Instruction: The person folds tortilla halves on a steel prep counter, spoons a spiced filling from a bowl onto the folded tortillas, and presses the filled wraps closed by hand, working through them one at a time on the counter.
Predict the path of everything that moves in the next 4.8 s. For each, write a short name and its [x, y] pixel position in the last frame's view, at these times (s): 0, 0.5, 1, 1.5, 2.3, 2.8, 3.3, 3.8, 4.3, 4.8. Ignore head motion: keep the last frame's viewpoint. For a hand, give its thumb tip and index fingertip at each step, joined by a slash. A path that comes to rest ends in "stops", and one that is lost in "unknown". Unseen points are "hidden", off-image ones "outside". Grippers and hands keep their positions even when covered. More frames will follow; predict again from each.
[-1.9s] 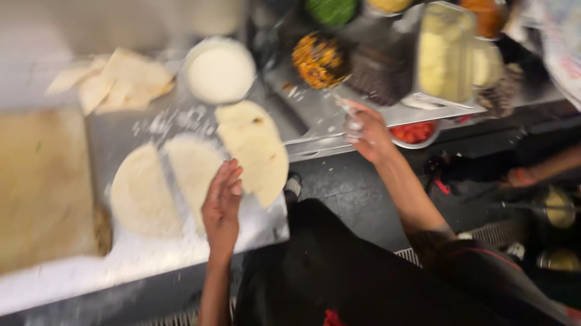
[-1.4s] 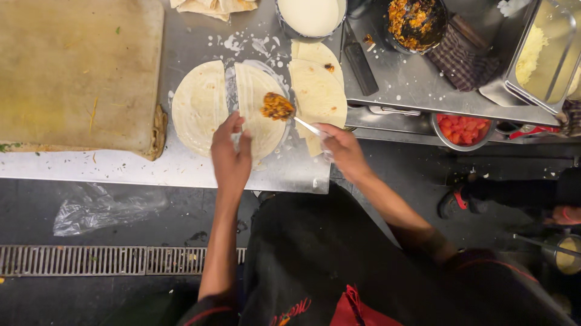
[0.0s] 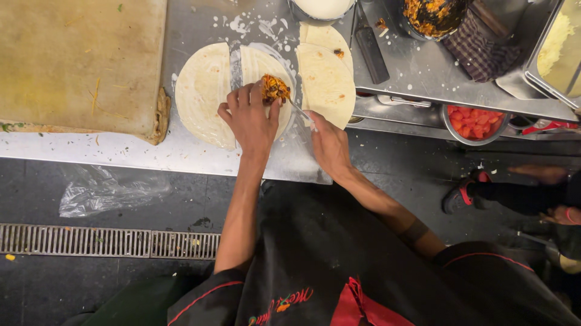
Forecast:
metal spoon: [292, 104] [294, 105] [312, 93] [327, 93] [349, 91] [395, 74] [430, 32] [448, 22] [432, 11] [429, 18]
left hand: [277, 102]/[261, 82] [271, 106]/[265, 93] [286, 108]/[262, 81] [280, 106]/[258, 77] [272, 88]/[270, 87] [290, 102]/[282, 85] [386, 24]/outside [377, 25]/outside [376, 22]/outside [385, 21]/outside
right hand: [318, 130]/[308, 110] [316, 126]/[306, 113] [328, 117]/[321, 109] [346, 118]/[336, 109] [367, 116]/[359, 107] [412, 103]/[405, 94] [443, 59]/[441, 39] [462, 43]/[455, 29] [447, 41]/[444, 17] [449, 39]/[439, 20]

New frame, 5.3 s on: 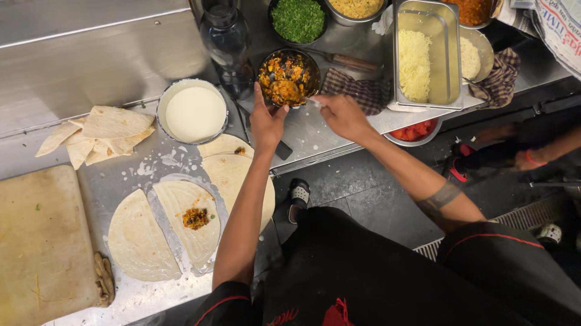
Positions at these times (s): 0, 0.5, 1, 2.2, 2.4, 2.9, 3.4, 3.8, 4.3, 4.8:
metal spoon: [304, 98] [309, 87] [306, 87] [309, 87] [297, 121] [197, 214] [172, 226] [171, 231] [175, 224] [221, 172]
left hand: [285, 108]/[253, 83] [284, 103]/[254, 82] [285, 100]/[255, 82] [291, 118]/[264, 94] [254, 173]/[238, 149] [136, 259]/[115, 251] [150, 244]/[123, 234] [154, 243]/[118, 241] [160, 234]/[120, 231] [159, 233]/[116, 229]
right hand: [325, 111]/[312, 98] [321, 96]/[313, 87] [321, 96]/[310, 83] [328, 104]/[316, 96] [320, 140]/[306, 132] [224, 225]/[209, 214] [198, 244]/[173, 232] [197, 249]/[171, 238] [203, 242]/[183, 233] [244, 201]/[232, 189]

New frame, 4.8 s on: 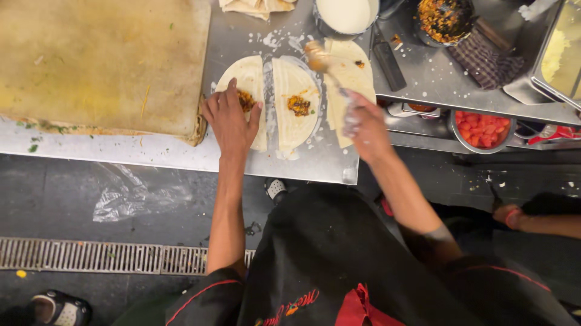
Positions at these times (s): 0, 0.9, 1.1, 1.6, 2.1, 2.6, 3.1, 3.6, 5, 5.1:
metal spoon: [332, 77] [450, 28] [450, 28] [450, 28] [450, 28] [450, 28] [450, 28] [450, 28] [450, 28] hidden
half flour tortilla with orange stains: [245, 98] [245, 98] [245, 98] [245, 98] [245, 98] [240, 108] [240, 122] [242, 127] stops
left hand: [260, 104]/[232, 78] [242, 123]/[224, 102] [236, 124]/[226, 102] [221, 111]/[218, 112] [219, 111]/[218, 98] [181, 149]/[173, 132] [223, 155]/[232, 139] [233, 158]/[236, 143] [253, 156]/[239, 132] [254, 158]/[240, 134]
right hand: [352, 107]/[344, 92] [454, 75]/[450, 78] [334, 123]/[327, 105] [252, 112]/[247, 86] [268, 80]/[259, 63] [251, 71]/[251, 72] [258, 151]/[246, 139] [254, 159]/[246, 144] [243, 121]/[227, 112] [244, 123]/[227, 113]

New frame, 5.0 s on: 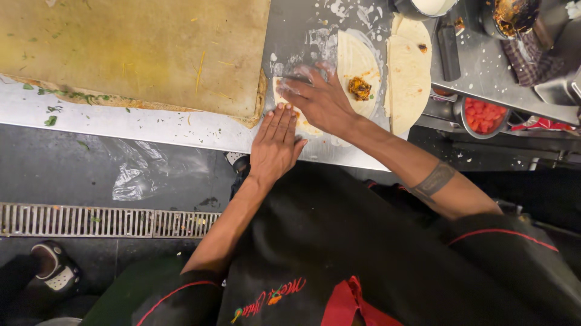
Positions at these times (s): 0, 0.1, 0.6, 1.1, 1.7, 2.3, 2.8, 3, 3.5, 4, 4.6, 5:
half flour tortilla with orange stains: [296, 107] [295, 106] [294, 105] [293, 107] [288, 106] [289, 99] [283, 99] [283, 100] [285, 103] [287, 105] [288, 101] [288, 106]
left hand: [305, 140]/[292, 113] [305, 141]/[292, 115] [299, 133]/[290, 111] [299, 121]/[300, 106] [298, 111]/[309, 92] [296, 120]/[310, 94] [305, 131]/[314, 101] [298, 128]/[313, 101] [294, 145]/[306, 123] [290, 153]/[293, 127] [282, 146]/[282, 120] [277, 143]/[279, 126]
right hand: [299, 101]/[282, 89] [299, 103]/[281, 90] [296, 95]/[278, 83] [330, 130]/[321, 105] [311, 134]/[308, 115] [314, 127]/[313, 107] [314, 140]/[311, 120] [315, 141]/[312, 121] [316, 152]/[312, 131] [316, 152]/[310, 134] [303, 146]/[294, 129] [293, 108]/[290, 78]

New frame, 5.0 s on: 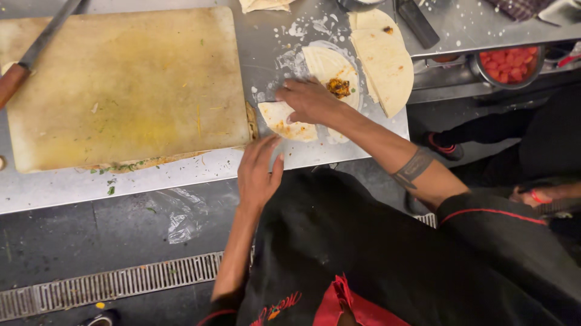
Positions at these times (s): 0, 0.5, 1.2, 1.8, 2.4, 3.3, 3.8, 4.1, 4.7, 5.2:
half flour tortilla with orange stains: [288, 122] [305, 106] [325, 108] [335, 103] [351, 97] [374, 106] [381, 111] [387, 107] [386, 112] [386, 117]
left hand: [278, 154]/[275, 139] [309, 153]/[297, 130] [328, 141]/[326, 117] [364, 121]/[351, 110] [372, 118]/[360, 107] [380, 128]/[374, 111] [384, 133]/[379, 117] [396, 129]/[389, 99] [392, 124]/[387, 105] [390, 129]/[378, 114]
right hand: [290, 122]/[278, 97] [315, 110]/[313, 100] [365, 123]/[363, 121] [370, 118]/[368, 118] [388, 115]/[391, 102] [409, 101]/[403, 92] [409, 101]/[401, 86] [425, 81]/[421, 77] [410, 101]/[410, 93] [401, 108]/[396, 99]

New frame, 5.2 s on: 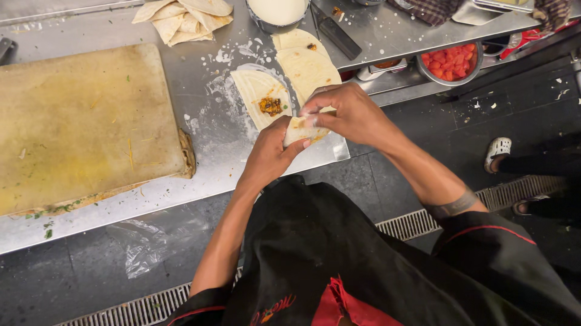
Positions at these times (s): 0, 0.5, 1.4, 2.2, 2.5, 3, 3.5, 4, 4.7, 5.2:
half flour tortilla with orange stains: [304, 130] [307, 127] [205, 10] stops
half flour tortilla: [264, 101] [264, 101] [264, 101] [267, 106] [266, 106] [273, 123] [274, 126] [275, 122] [273, 126] [267, 121]
left hand: [309, 142]/[299, 128] [309, 143]/[299, 126] outside [234, 150]/[223, 134] [221, 148]/[213, 135] [262, 150]/[260, 133] [277, 160]/[272, 146] [295, 164]/[282, 141] [259, 126]/[243, 106] [262, 119]/[263, 111]
right hand: [309, 122]/[304, 113] [303, 119]/[294, 108] [330, 156]/[330, 134] [254, 77]/[258, 64] [252, 77]/[251, 68] [288, 127]/[282, 124] [297, 138]/[286, 134] [299, 145]/[283, 135] [281, 114]/[274, 105] [259, 92]/[252, 82]

